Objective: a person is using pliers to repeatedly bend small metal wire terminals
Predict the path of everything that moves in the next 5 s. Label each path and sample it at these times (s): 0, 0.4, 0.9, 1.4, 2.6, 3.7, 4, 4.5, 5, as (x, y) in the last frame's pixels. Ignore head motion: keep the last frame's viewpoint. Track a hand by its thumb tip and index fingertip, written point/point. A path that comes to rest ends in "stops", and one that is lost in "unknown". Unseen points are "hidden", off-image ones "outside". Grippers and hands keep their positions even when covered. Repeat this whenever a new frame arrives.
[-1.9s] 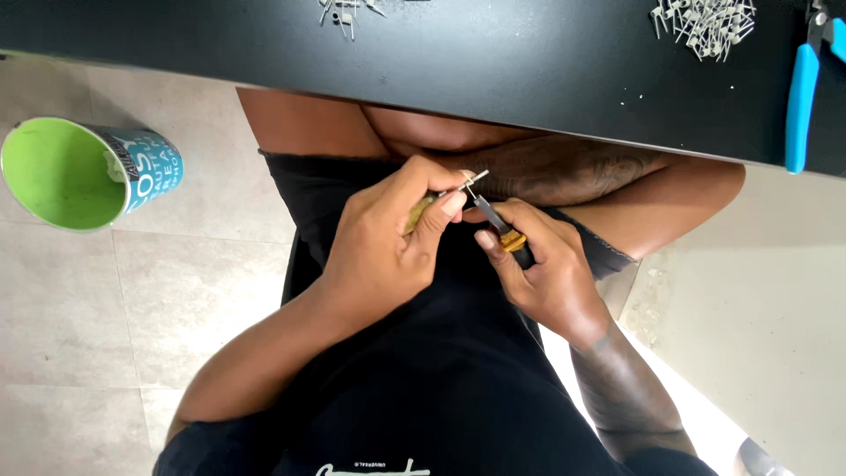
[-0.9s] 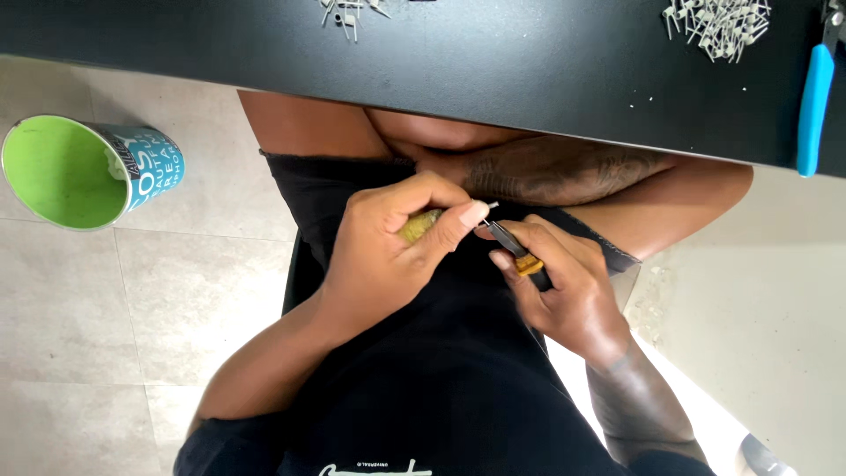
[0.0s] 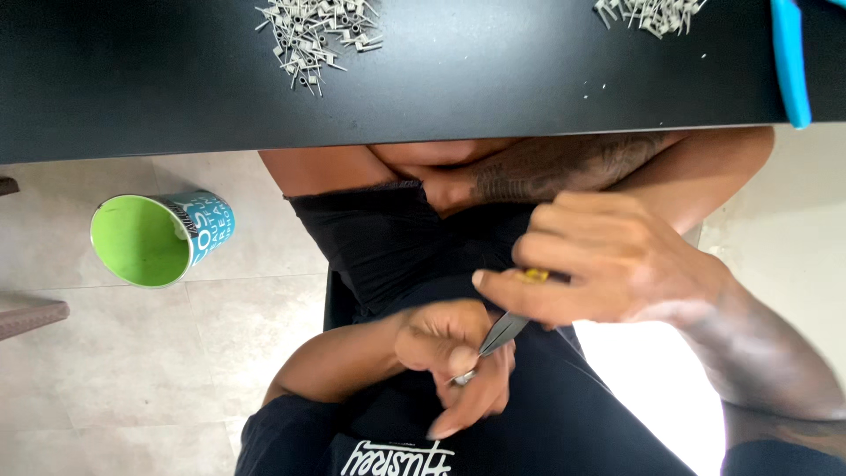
yellow and black pliers: (531, 291) (518, 257) (525, 249) (545, 246) (546, 236) (500, 260) (499, 263) (503, 267) (500, 271)
metal rod tool with yellowish handle: (461, 376) (427, 247) (422, 232) (445, 255) (458, 217) (401, 272) (408, 282) (412, 283) (413, 290)
small coiled wire terminal: (471, 370) (466, 219) (473, 209) (480, 221) (464, 210) (408, 271) (412, 282) (416, 283) (417, 289)
left hand: (442, 362)/(420, 440) (452, 220)/(476, 233) (450, 210)/(464, 230) (463, 204)/(478, 258) (464, 216)/(454, 205) (390, 267)/(386, 264) (401, 278)/(404, 277) (403, 277)/(410, 274) (410, 283)/(413, 283)
right hand: (501, 262)/(497, 272) (490, 250)/(476, 221) (497, 231)/(490, 220) (519, 226)/(501, 217) (526, 213)/(509, 195) (487, 229)/(446, 207) (472, 235)/(446, 215) (474, 235)/(451, 219) (473, 259)/(452, 220)

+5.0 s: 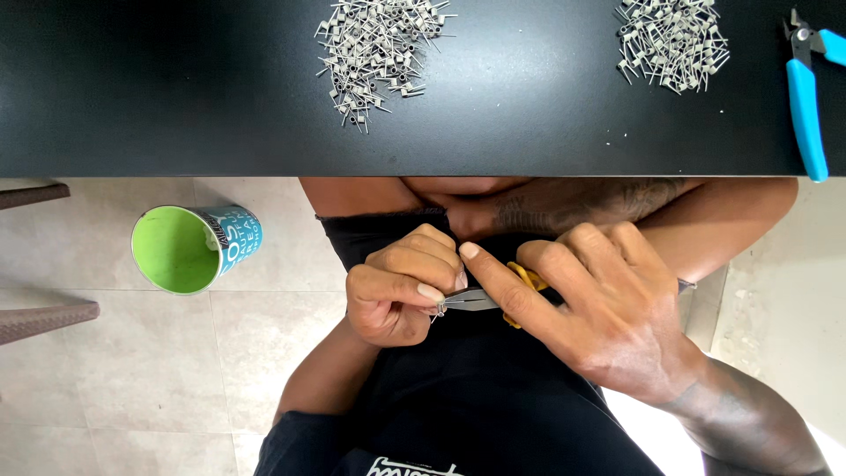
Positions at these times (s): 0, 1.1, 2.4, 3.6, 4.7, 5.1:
yellow and black pliers: (520, 294) (512, 312) (513, 320) (484, 283) (580, 263) (732, 241)
metal rod tool with yellowish handle: (436, 307) (436, 312) (430, 335) (437, 239) (485, 233) (501, 141)
small coiled wire terminal: (440, 307) (440, 314) (432, 328) (439, 239) (477, 239) (607, 101)
left hand: (434, 300)/(437, 301) (425, 315)/(432, 309) (415, 328)/(420, 335) (445, 233)/(436, 252) (494, 219)/(474, 237) (483, 142)/(439, 157)
right hand: (494, 281)/(475, 244) (520, 288)/(472, 263) (503, 299)/(476, 292) (455, 286)/(452, 259) (539, 270)/(532, 233) (685, 229)/(685, 197)

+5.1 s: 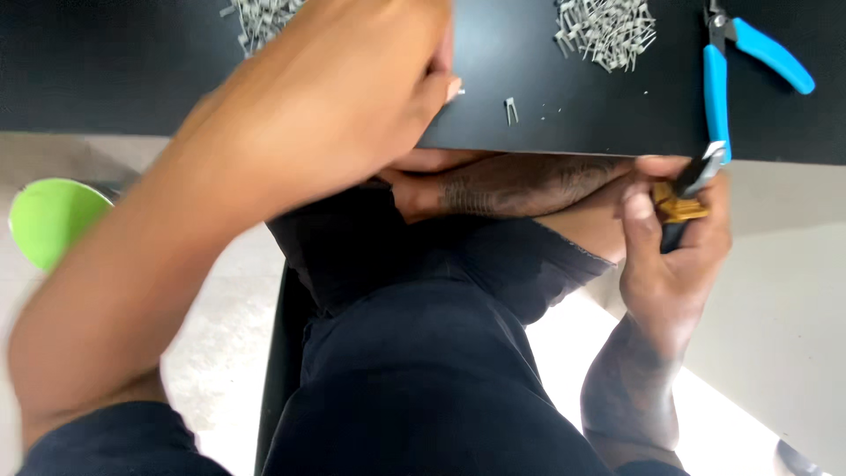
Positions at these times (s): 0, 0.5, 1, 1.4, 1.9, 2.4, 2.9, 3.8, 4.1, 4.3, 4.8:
yellow and black pliers: (678, 205) (564, 82) (385, 70) (444, 81) (569, 236) (556, 225) (456, 251) (465, 276) (489, 287) (517, 344) (501, 303)
metal rod tool with yellowish handle: (455, 93) (420, 286) (429, 292) (422, 294) (395, 237) (402, 244) (359, 235) (363, 253) (386, 267) (427, 393) (432, 380)
small coiled wire terminal: hidden hidden hidden hidden hidden (465, 212) (409, 203) (422, 238) (437, 260) (438, 288) (439, 377)
left hand: (435, 95)/(386, 108) (455, 289)/(439, 310) (470, 301)/(457, 320) (471, 306)/(458, 326) (434, 231)/(459, 170) (448, 250)/(463, 211) (400, 225)/(399, 207) (409, 231)/(414, 266) (424, 236)/(429, 252) (431, 381)/(448, 405) (422, 354)/(388, 430)
right hand: (636, 193)/(635, 162) (545, 16)/(558, 8) (380, 44)/(353, 29) (422, 84)/(403, 51) (480, 218)/(494, 209) (477, 226)/(529, 200) (431, 249)/(426, 213) (433, 270)/(430, 252) (464, 275)/(455, 250) (516, 347)/(464, 316) (476, 290)/(462, 286)

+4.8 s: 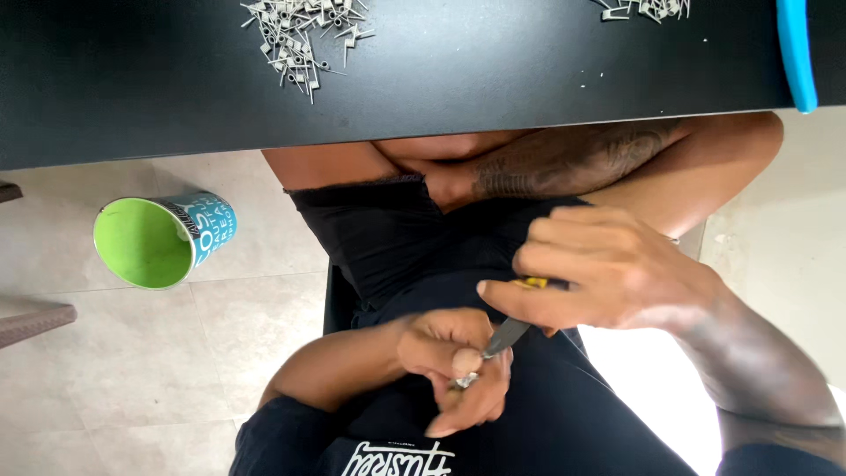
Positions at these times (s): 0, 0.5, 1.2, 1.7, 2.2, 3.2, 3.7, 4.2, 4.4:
yellow and black pliers: (534, 296) (513, 261) (532, 250) (530, 242) (540, 225) (479, 281) (490, 263) stops
metal rod tool with yellowish handle: (464, 378) (427, 254) (439, 257) (454, 237) (453, 238) (375, 271) (392, 288) (395, 289) (401, 289)
small coiled wire terminal: (472, 374) (465, 221) (469, 226) (467, 213) (464, 198) (382, 270) (397, 286) (399, 289) (405, 289)
left hand: (450, 352)/(423, 428) (449, 222)/(467, 240) (453, 209)/(460, 260) (455, 202)/(471, 244) (450, 214)/(457, 195) (380, 264)/(370, 258) (391, 284)/(380, 274) (393, 282)/(378, 278) (398, 282)/(388, 278)
right hand: (507, 284)/(492, 281) (487, 252)/(471, 225) (505, 234)/(489, 219) (517, 214)/(492, 211) (540, 200)/(501, 190) (485, 245)/(440, 222) (456, 256)/(435, 215) (462, 257)/(432, 216) (470, 250)/(435, 219)

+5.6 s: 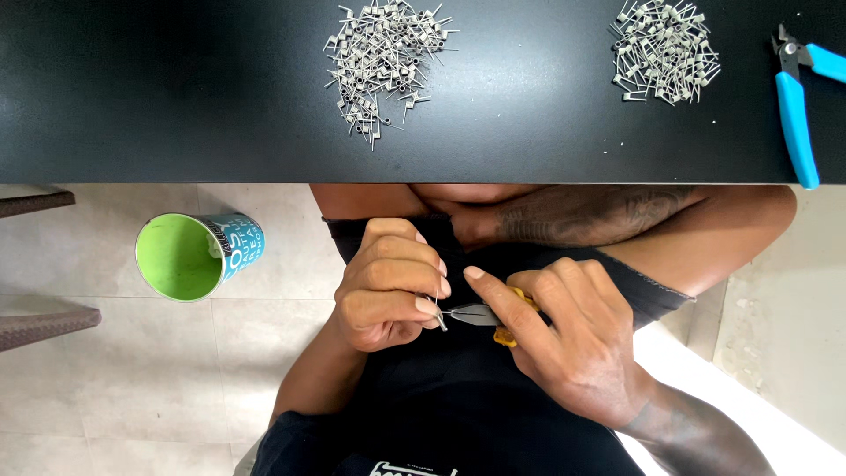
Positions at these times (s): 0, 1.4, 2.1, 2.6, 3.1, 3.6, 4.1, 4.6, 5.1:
yellow and black pliers: (510, 317) (537, 324) (499, 292) (497, 290) (493, 295) (570, 283) (722, 230) (472, 162) (584, 204)
metal rod tool with yellowish handle: (436, 312) (439, 323) (461, 244) (459, 242) (454, 250) (484, 246) (506, 203) (478, 334) (454, 275)
small coiled wire terminal: (440, 315) (442, 321) (471, 248) (468, 246) (460, 253) (483, 252) (590, 58) stops
left hand: (428, 318)/(432, 311) (423, 316)/(428, 325) (470, 235)/(460, 257) (461, 237)/(455, 254) (456, 246)/(442, 263) (489, 235)/(470, 250) (478, 176)/(474, 201) (518, 347)/(503, 363) (491, 282)/(512, 259)
right hand: (517, 290)/(474, 270) (522, 301)/(487, 295) (474, 295)/(465, 264) (470, 292)/(465, 263) (468, 296)/(462, 269) (534, 287)/(522, 248) (688, 207)/(695, 187) (475, 130)/(448, 103) (500, 170)/(508, 178)

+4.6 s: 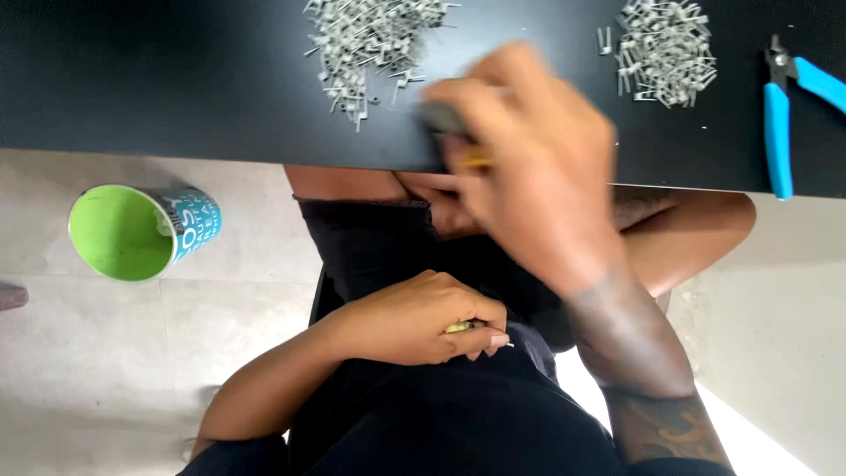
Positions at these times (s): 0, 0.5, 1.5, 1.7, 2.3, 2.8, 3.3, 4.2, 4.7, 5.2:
yellow and black pliers: (471, 148) (588, 200) (531, 259) (509, 262) (505, 268) (516, 270) (517, 278) (536, 334) (610, 284) (513, 287)
metal rod tool with yellowish handle: (460, 327) (443, 266) (421, 238) (421, 241) (423, 234) (426, 249) (416, 256) (457, 389) (490, 316) (436, 267)
small coiled wire terminal: hidden hidden (468, 207) (469, 213) (465, 216) (469, 224) (473, 239) (463, 386) (495, 322) (472, 242)
left hand: (501, 341)/(484, 357) (481, 275)/(504, 253) (466, 234)/(463, 211) (465, 237)/(462, 217) (450, 224)/(454, 211) (450, 238)/(462, 224) (459, 231)/(452, 241) (461, 380)/(440, 428) (504, 327)/(519, 374) (464, 240)/(472, 258)
right hand: (475, 114)/(451, 82) (503, 158)/(510, 168) (506, 261)/(512, 214) (483, 263)/(476, 231) (480, 265)/(472, 241) (486, 267)/(476, 245) (485, 274)/(484, 247) (517, 334)/(488, 317) (572, 335)/(508, 286) (493, 268)/(481, 248)

